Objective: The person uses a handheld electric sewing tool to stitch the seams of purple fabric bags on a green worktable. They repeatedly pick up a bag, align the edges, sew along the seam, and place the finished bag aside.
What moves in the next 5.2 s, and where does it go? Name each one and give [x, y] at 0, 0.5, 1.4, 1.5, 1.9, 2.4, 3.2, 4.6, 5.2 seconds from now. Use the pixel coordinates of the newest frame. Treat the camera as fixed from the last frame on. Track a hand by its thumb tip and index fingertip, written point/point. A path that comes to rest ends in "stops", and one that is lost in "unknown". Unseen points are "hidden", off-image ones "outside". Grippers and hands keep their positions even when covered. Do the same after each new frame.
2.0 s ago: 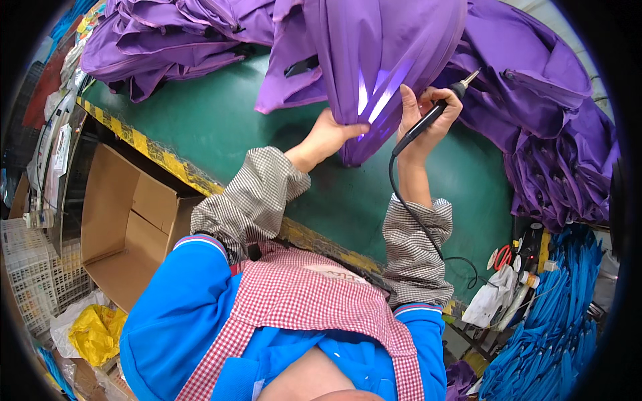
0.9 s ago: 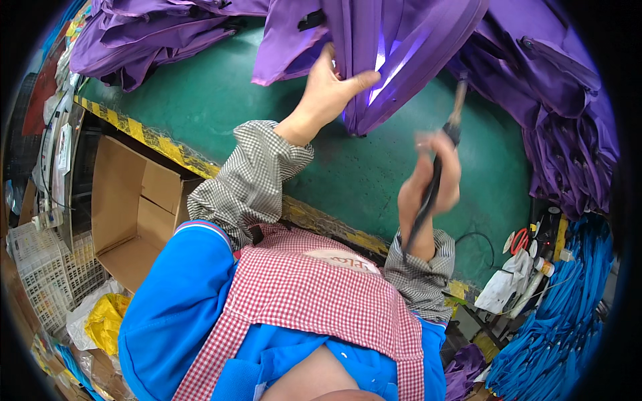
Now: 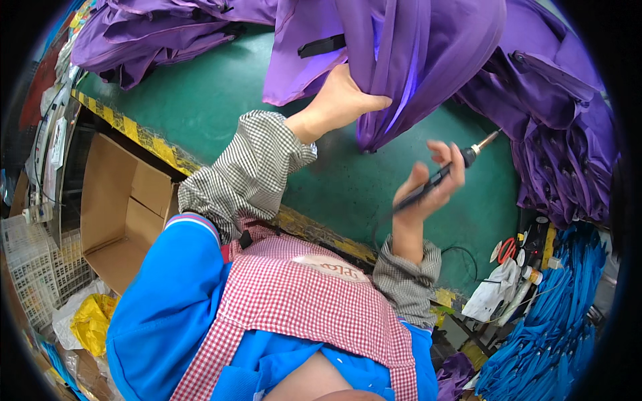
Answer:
black soldering iron: [448, 170] [393, 169] hidden hidden [470, 69] [443, 39] [382, 198] [383, 178] [463, 146]
purple fabric bag: [391, 55] [395, 57] outside outside [378, 41] [420, 57] [423, 81] [445, 77] [456, 75]
right hand: [417, 158]/[446, 143] [392, 164]/[389, 159] unknown

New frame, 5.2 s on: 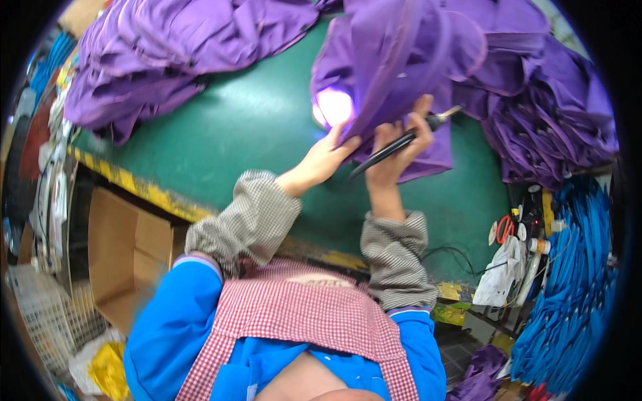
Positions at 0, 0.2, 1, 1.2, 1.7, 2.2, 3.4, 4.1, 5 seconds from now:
black soldering iron: [411, 136] [475, 204] [451, 191] [425, 171] [392, 169] [389, 154] [326, 53] [346, 78] [357, 137]
purple fabric bag: [396, 75] [417, 59] [448, 23] stops
purple fabric bag: hidden hidden hidden hidden [212, 18] [210, 19] [249, 20] [276, 61] [283, 70]
small LED lamp: [333, 108] [333, 108] [333, 108] [336, 100] [301, 97] [282, 100] stops
left hand: [353, 132]/[347, 113] [362, 5]/[369, 17] [354, 114]/[364, 86] [339, 118]/[347, 98] [304, 127]/[313, 99] [204, 46]/[209, 53] [295, 90]/[291, 76] [304, 110]/[303, 95] [293, 94]/[290, 76]
right hand: [389, 125]/[415, 120] [442, 185]/[466, 177] [442, 181]/[446, 180] [409, 162]/[416, 161] [379, 159]/[383, 160] [378, 150]/[381, 146] [291, 47]/[313, 45] [312, 66]/[338, 60] [328, 134]/[343, 117]

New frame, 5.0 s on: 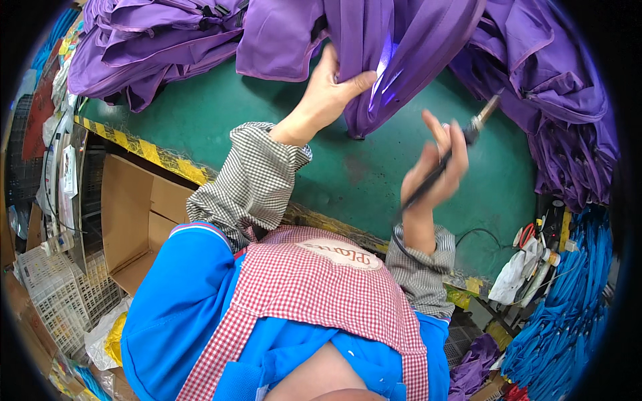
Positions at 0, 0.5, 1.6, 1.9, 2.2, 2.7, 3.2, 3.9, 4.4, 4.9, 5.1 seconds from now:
black soldering iron: [453, 152] [421, 127] [411, 168] [450, 184] [480, 56] hidden [454, 28] [464, 135] [397, 159] [480, 110] [471, 176]
purple fabric bag: [366, 45] [388, 35] [397, 46] [392, 39] outside outside [355, 18] [414, 41] [431, 54] [404, 52] [435, 49]
left hand: [378, 77]/[371, 52] [382, 81]/[378, 62] [399, 91]/[396, 69] [398, 94]/[397, 67] [351, 86]/[357, 62] unknown
right hand: [423, 140]/[442, 125] [392, 100]/[423, 93] [411, 167]/[405, 159] [436, 167]/[436, 154] [447, 43]/[455, 39] unknown

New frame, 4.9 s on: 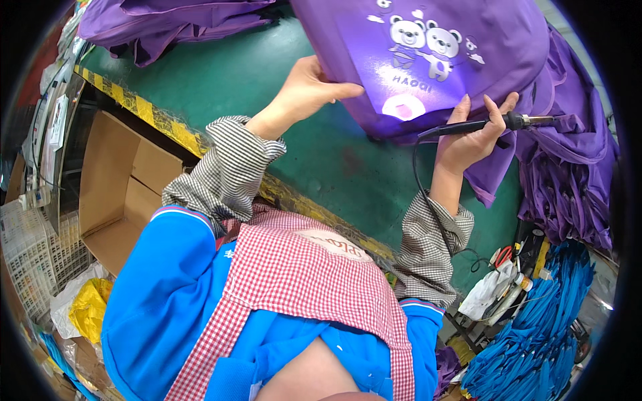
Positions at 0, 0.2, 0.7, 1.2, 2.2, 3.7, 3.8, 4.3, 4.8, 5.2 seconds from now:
black soldering iron: [487, 124] [472, 181] [400, 152] [496, 169] [489, 202] [462, 83] [496, 103] [468, 108] [425, 191] [415, 174]
purple fabric bag: [431, 55] [457, 60] [476, 76] [543, 92] [567, 130] stops
purple fabric bag: hidden hidden hidden hidden outside [400, 3] [415, 20] [411, 38] [403, 56] [402, 58]
left hand: [361, 81]/[354, 53] [395, 76]/[390, 58] [416, 78]/[411, 64] [428, 85]/[427, 73] outside [400, 101]/[397, 85] [390, 85]/[390, 76] [399, 112]/[402, 91] [406, 114]/[405, 96] [406, 112]/[403, 93]
right hand: [466, 95]/[488, 100] [460, 160]/[479, 145] [393, 146]/[394, 140] [473, 158]/[498, 157] [488, 192]/[488, 185] [438, 59]/[462, 69] [463, 67]/[485, 78] [438, 79]/[467, 90] [427, 189]/[429, 183] [414, 171]/[417, 170]

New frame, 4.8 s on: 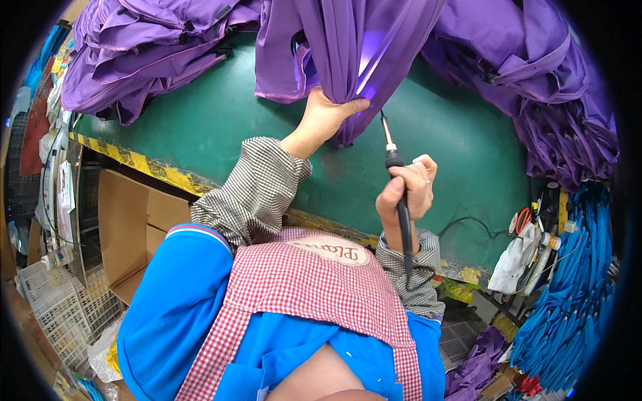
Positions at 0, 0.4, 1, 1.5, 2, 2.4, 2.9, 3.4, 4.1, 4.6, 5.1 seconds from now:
black soldering iron: [396, 175] [383, 161] [401, 140] [408, 123] [397, 177] [410, 176] [560, 177] [532, 73] [452, 44] [423, 40] [415, 171]
purple fabric bag: [346, 50] [345, 52] [368, 57] [362, 58] [370, 58] [367, 49] outside [311, 44] [364, 36] [397, 34] [407, 56]
left hand: [367, 105]/[362, 88] [365, 103]/[359, 86] [350, 89]/[345, 73] [374, 100]/[366, 70] [379, 94]/[373, 70] [376, 97]/[368, 65] unknown
right hand: [397, 173]/[398, 166] [381, 158]/[382, 156] [377, 112]/[409, 105] [377, 106]/[411, 96] [399, 175]/[396, 165] [403, 156]/[401, 148] [512, 60]/[535, 89] [502, 24]/[523, 55] [426, 35]/[439, 17] [395, 19]/[405, 7] [402, 170]/[411, 153]

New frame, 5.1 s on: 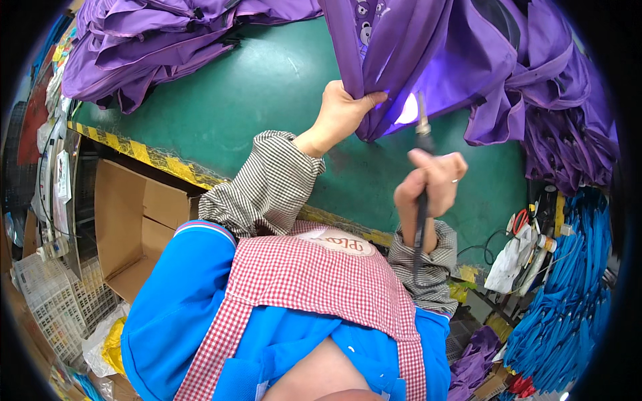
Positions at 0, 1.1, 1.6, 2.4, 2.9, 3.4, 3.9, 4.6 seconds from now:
black soldering iron: [423, 165] [450, 97] [417, 171] [467, 116] [503, 205] [481, 160] [465, 158] [436, 57]
purple fabric bag: [416, 55] [431, 54] [443, 54] [462, 50] [508, 9] [510, 17] stops
left hand: [383, 96]/[382, 87] [383, 93]/[378, 64] [387, 72]/[380, 60] [401, 101]/[397, 77] [554, 69]/[549, 58] [185, 1]/[161, 6] outside [382, 85]/[371, 61]
right hand: [412, 164]/[420, 148] [428, 77]/[444, 66] [411, 168]/[416, 151] [438, 106]/[468, 103] [502, 188]/[504, 189] [476, 150]/[478, 150] [453, 149]/[455, 147] [399, 31]/[429, 39]

